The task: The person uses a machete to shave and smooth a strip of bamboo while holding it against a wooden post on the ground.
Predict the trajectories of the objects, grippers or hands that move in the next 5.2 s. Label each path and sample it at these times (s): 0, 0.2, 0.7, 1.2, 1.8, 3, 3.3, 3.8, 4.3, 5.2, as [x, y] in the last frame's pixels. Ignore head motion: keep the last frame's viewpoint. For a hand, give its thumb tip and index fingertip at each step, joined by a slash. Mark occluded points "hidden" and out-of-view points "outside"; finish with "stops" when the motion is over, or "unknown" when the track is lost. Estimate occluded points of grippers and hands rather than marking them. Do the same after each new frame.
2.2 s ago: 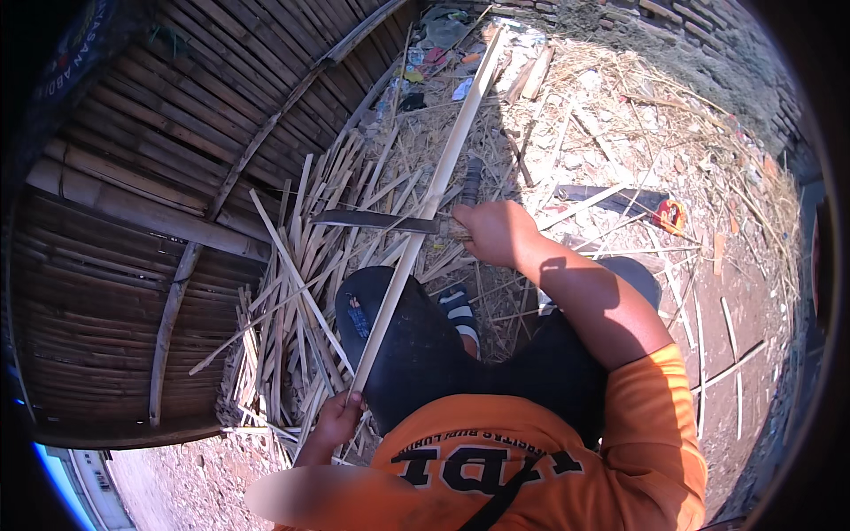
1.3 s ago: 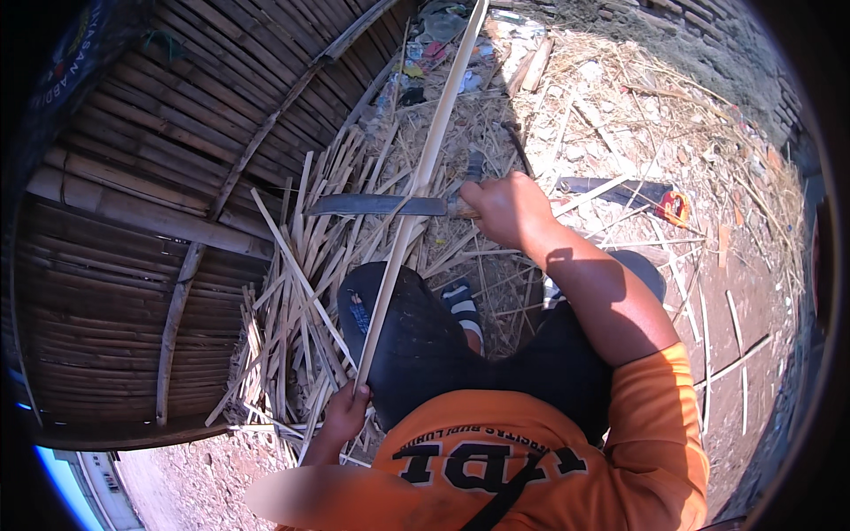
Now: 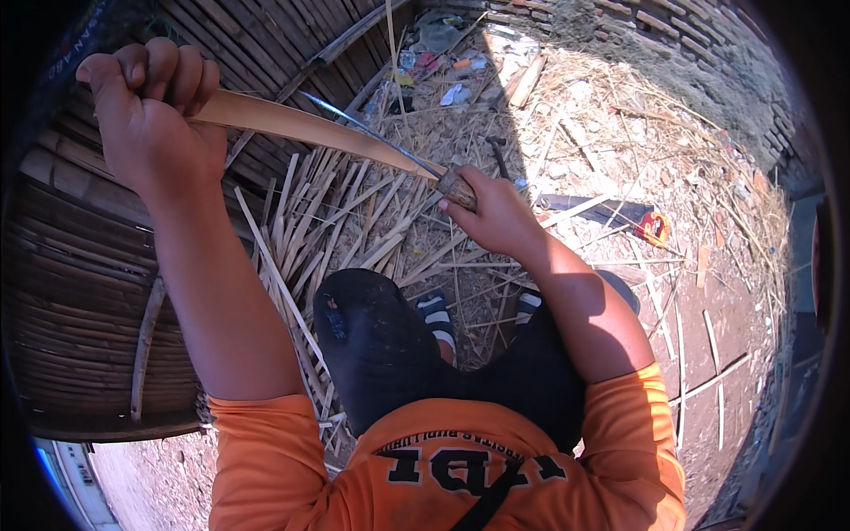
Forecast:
machete with wooden handle: [396, 149] [414, 155] [420, 153] [437, 148] [426, 153] [430, 173] [400, 175] [383, 196] [387, 210] [371, 233]
long bamboo strip: [319, 131] [331, 123] [334, 120] [338, 111] [312, 120] [323, 150] [312, 195] [360, 210] [370, 236] [364, 226]
left hand: [99, 57]/[141, 77] [130, 26]/[157, 55] [151, 14]/[180, 49] outside/[193, 28] [156, 27]/[177, 47] [113, 105]/[140, 124] [58, 305]/[83, 313] [243, 387]/[240, 379] [332, 394]/[342, 398] [321, 393]/[335, 417]
right hand: [453, 207]/[463, 187] [462, 207]/[471, 192] [467, 211]/[471, 190] [462, 210]/[470, 203] [457, 213]/[465, 197] [468, 219]/[473, 202] [464, 219]/[469, 202] [470, 206]/[465, 196] [465, 216]/[458, 203] [435, 266]/[442, 248]

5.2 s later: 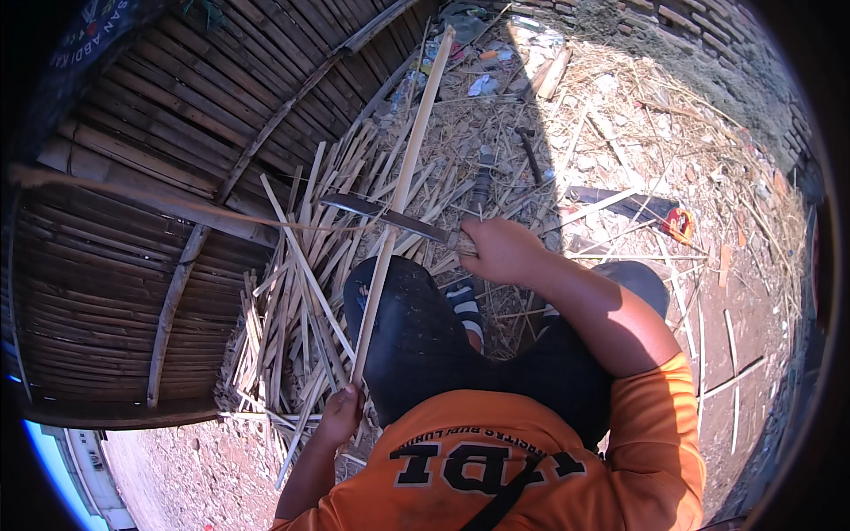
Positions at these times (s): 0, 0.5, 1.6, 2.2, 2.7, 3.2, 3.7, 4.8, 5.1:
machete with wooden handle: [404, 222] [401, 220] [382, 248] [378, 284] [398, 205] [371, 290] [412, 189] [419, 186] [421, 171]
long bamboo strip: [394, 215] [409, 215] [410, 205] [409, 197] [402, 199] [429, 205] [417, 201] [405, 221] [405, 215]
left hand: [349, 384]/[361, 408] [340, 390]/[346, 414] [346, 386]/[352, 407] [346, 384]/[352, 404] [338, 393]/[343, 415] [343, 386]/[349, 407] [338, 387]/[344, 410] [331, 400]/[335, 419] [331, 398]/[336, 419]
right hand: [468, 255]/[475, 237] [477, 226]/[479, 217] [467, 241]/[467, 230] [455, 258]/[456, 247] [474, 233]/[479, 216] [455, 262]/[453, 252] [483, 224]/[485, 212] [490, 211]/[491, 201] [493, 212]/[495, 199]

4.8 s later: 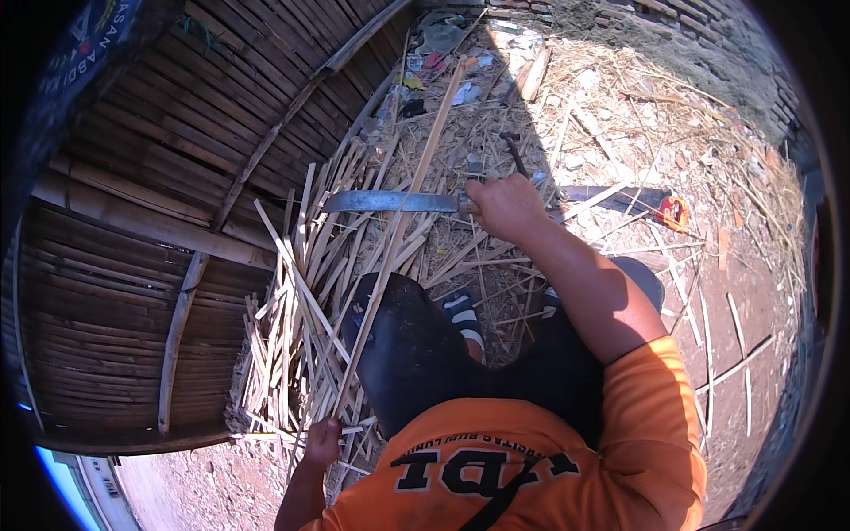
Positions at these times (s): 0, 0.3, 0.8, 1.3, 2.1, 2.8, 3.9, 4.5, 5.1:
machete with wooden handle: [404, 202] [404, 187] [422, 179] [403, 195] [443, 141] [448, 135] [406, 202] [456, 132] [434, 168]
long bamboo strip: [396, 236] [395, 231] [413, 238] [428, 190] [421, 212] [417, 219] [411, 208] [406, 225] [403, 216]
left hand: [336, 415]/[341, 434] [335, 413]/[342, 434] [335, 410]/[338, 427] [345, 363]/[350, 388] [328, 381]/[333, 400] [321, 393]/[320, 415] [327, 395]/[327, 414] [314, 407]/[316, 423] [323, 393]/[327, 402]
right hand: [476, 220]/[476, 210] [479, 221]/[480, 208] [494, 202]/[491, 191] [480, 221]/[482, 202] [502, 194]/[510, 176] [511, 186]/[514, 170] [482, 222]/[484, 208] [511, 182]/[514, 167] [501, 203]/[500, 192]

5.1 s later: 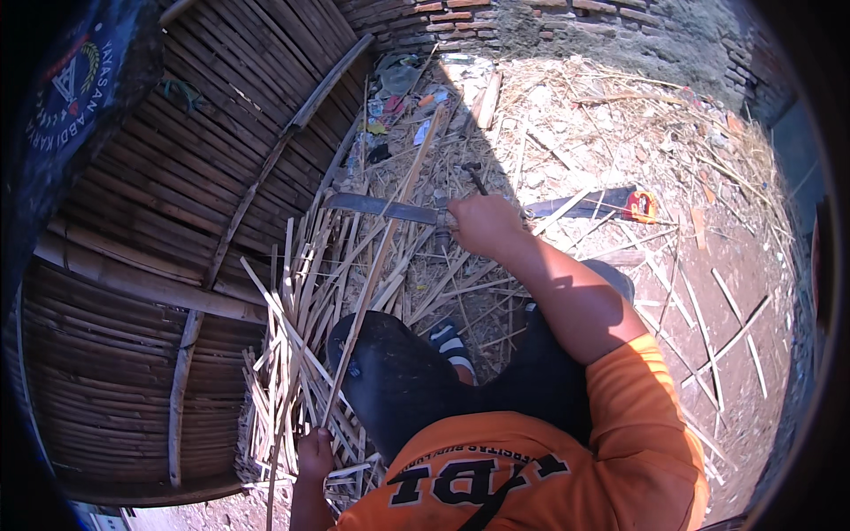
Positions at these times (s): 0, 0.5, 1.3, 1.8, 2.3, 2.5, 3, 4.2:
machete with wooden handle: [396, 210] [414, 198] [423, 194] [408, 192] [372, 269] [406, 207] [403, 199] [431, 172]
long bamboo strip: [379, 258] [362, 280] [371, 271] [360, 276] [388, 279] [375, 289] [374, 277] [368, 273]
left hand: [324, 429]/[330, 438] [295, 431]/[300, 443] [293, 442]/[305, 451] [302, 447]/[310, 464] [314, 439]/[321, 459] [304, 443]/[312, 462] [301, 439]/[310, 461] [304, 438]/[311, 446]
right hand: [462, 232]/[460, 222] [477, 217]/[473, 205] [483, 213]/[481, 200] [466, 226]/[467, 210] [447, 265]/[441, 254] [472, 225]/[467, 213] [467, 230]/[465, 215] [459, 209]/[469, 197]

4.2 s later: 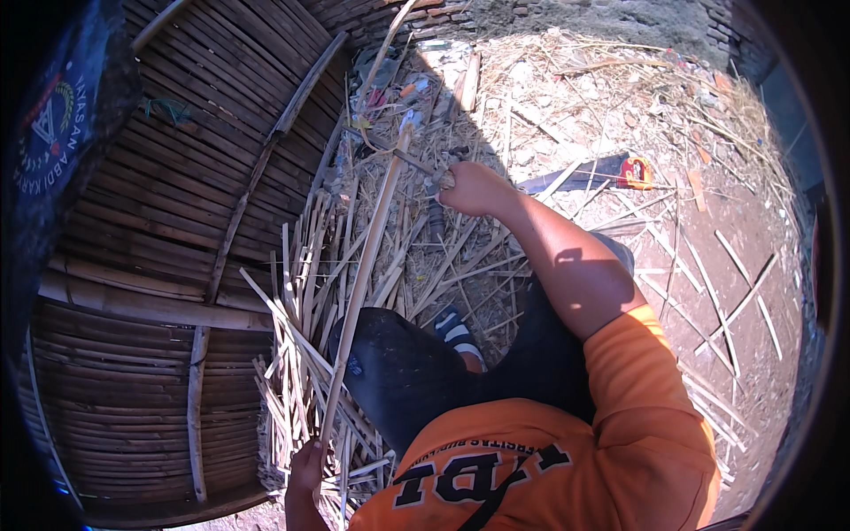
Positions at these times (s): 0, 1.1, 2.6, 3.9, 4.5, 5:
machete with wooden handle: [412, 161] [409, 157] [376, 248] [388, 207] [372, 207] [373, 203]
long bamboo strip: [364, 269] [383, 291] [374, 287] [385, 269] [376, 278] [369, 281]
left hand: [318, 441]/[326, 448] [343, 434]/[358, 455] [343, 433]/[358, 456] [356, 409]/[370, 426] [356, 421]/[368, 438] [354, 433]/[365, 451]
right hand: [444, 195]/[454, 182] [463, 205]/[468, 193] [450, 227]/[446, 211] [450, 216]/[446, 202] stops

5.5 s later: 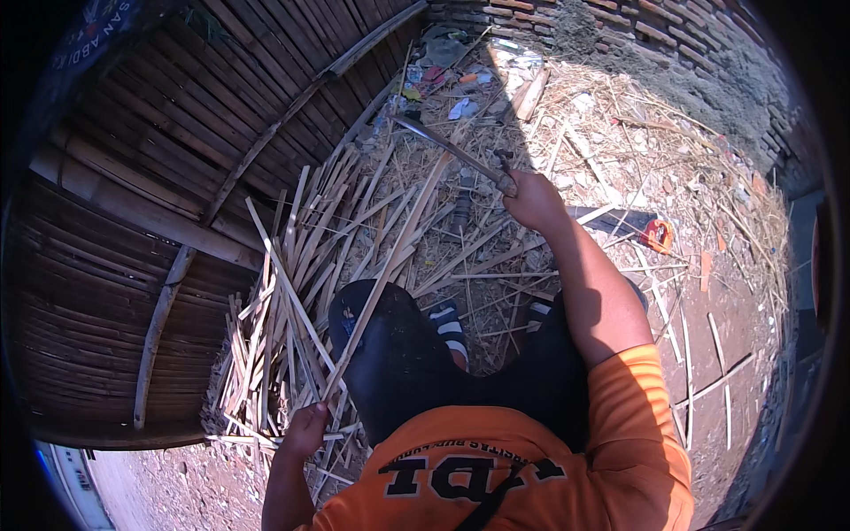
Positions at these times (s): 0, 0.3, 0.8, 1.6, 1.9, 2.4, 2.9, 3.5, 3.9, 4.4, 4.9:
machete with wooden handle: [461, 155] [394, 270] [457, 155] [551, 106] [383, 268] [398, 240] [393, 250] [374, 314] [380, 262] [383, 256] [381, 270]
long bamboo strip: [392, 260] [400, 250] [400, 260] [410, 264] [398, 254] [405, 256] [418, 249] [416, 249] [407, 243] stops
left hand: [321, 402]/[325, 426] [325, 402]/[331, 423] [323, 407]/[324, 428] [326, 423]/[330, 440] [330, 403]/[342, 428] [341, 402]/[349, 428] [358, 398]/[351, 410] [347, 390]/[350, 406] [344, 387]/[351, 413] [337, 382]/[350, 411] [335, 384]/[348, 412]
right hand: [510, 199]/[510, 185] [478, 235]/[475, 221] [504, 206]/[505, 192] [548, 168]/[553, 161] [469, 258]/[458, 241] [481, 246]/[474, 231] [474, 258]/[465, 243] [454, 283]/[442, 267] [461, 265]/[454, 249] [464, 256]/[460, 241] [465, 253]/[457, 235]

